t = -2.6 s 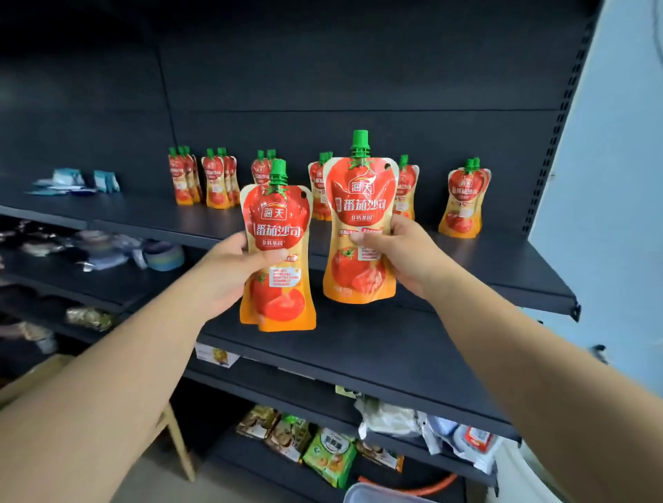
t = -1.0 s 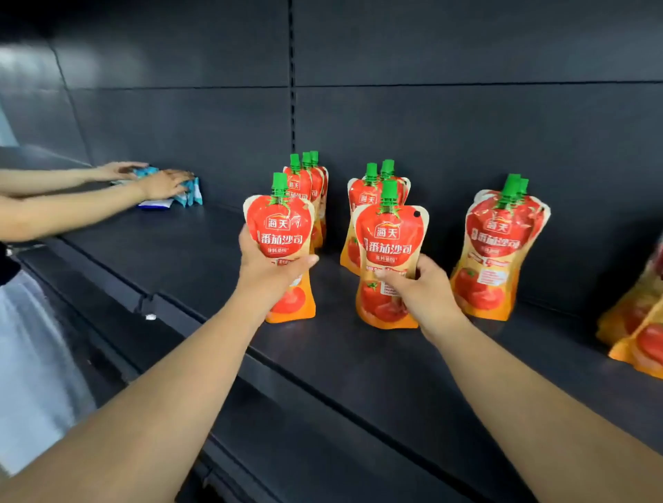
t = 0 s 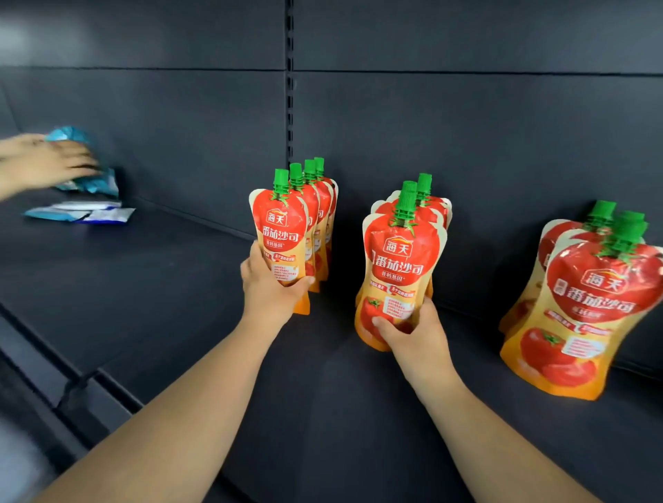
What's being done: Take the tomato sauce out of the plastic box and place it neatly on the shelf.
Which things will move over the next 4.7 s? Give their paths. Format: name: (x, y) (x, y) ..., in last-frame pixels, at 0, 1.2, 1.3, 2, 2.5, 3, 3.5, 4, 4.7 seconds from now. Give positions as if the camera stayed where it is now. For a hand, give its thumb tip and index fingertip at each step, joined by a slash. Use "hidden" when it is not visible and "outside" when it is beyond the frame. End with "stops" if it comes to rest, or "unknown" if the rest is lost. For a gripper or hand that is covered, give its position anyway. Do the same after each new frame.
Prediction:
red tomato sauce pouch with green cap: (397, 278) (380, 274) stops
left hand: (313, 275)/(265, 238) (307, 282)/(272, 255) (317, 306)/(304, 281) unknown
right hand: (371, 312)/(401, 285) (383, 324)/(407, 297) (413, 347)/(427, 320) unknown

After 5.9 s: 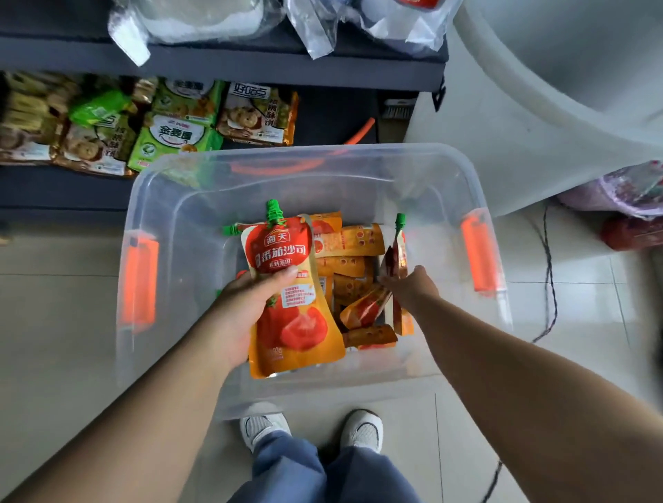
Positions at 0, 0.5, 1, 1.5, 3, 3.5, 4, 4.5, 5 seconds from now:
red tomato sauce pouch with green cap: (289, 296) (208, 200) hidden hidden hidden hidden hidden hidden hidden
red tomato sauce pouch with green cap: (401, 278) (444, 183) hidden hidden hidden hidden hidden hidden hidden
left hand: (306, 272)/(301, 267) (256, 170)/(255, 160) unknown
right hand: (384, 274)/(401, 282) (448, 169)/(429, 157) unknown

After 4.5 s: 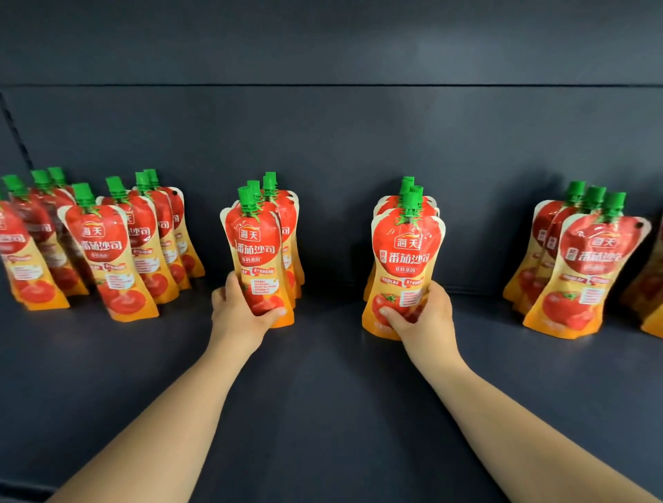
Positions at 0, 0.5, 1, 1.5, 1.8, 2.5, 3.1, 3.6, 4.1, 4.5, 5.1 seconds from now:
left hand: (284, 308)/(238, 270) (281, 310)/(234, 267) (272, 348)/(259, 328) outside unknown
right hand: (380, 305)/(412, 279) (386, 301)/(422, 274) (415, 337)/(429, 316) outside unknown

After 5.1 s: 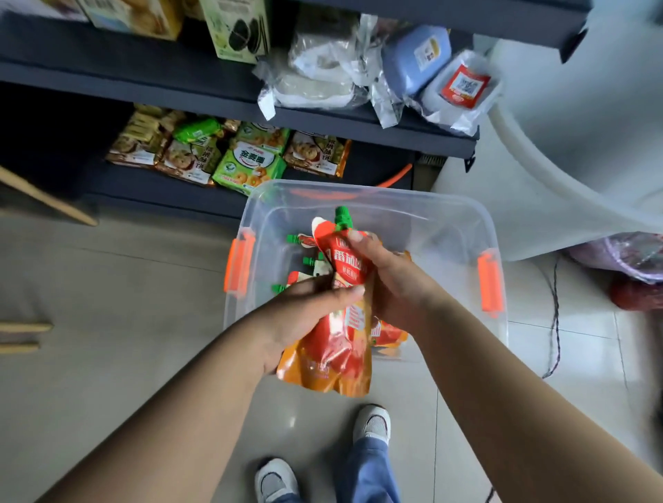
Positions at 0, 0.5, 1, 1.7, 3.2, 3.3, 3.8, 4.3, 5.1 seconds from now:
red tomato sauce pouch with green cap: (334, 309) (270, 268) (267, 273) (263, 279) hidden hidden hidden hidden hidden
red tomato sauce pouch with green cap: (308, 241) (308, 241) (331, 246) (357, 281) hidden hidden hidden hidden hidden
left hand: (362, 297)/(368, 291) (281, 262)/(284, 257) (277, 273)/(277, 262) (273, 273)/(274, 265) unknown
right hand: (340, 231)/(327, 253) (365, 235)/(365, 237) (353, 238)/(361, 237) (358, 287)/(372, 292) unknown

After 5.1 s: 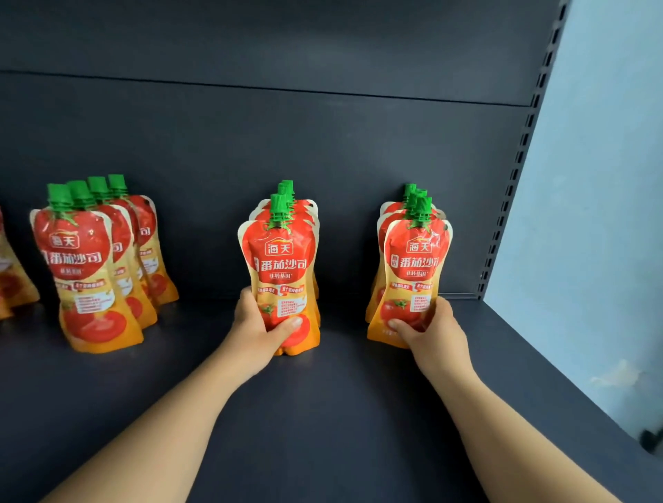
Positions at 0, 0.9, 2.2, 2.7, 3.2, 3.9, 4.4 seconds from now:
left hand: (300, 311)/(271, 284) (305, 326)/(264, 279) (288, 317)/(241, 280) outside unknown
right hand: (390, 315)/(421, 294) (390, 316)/(416, 300) (408, 327)/(450, 305) outside outside outside outside

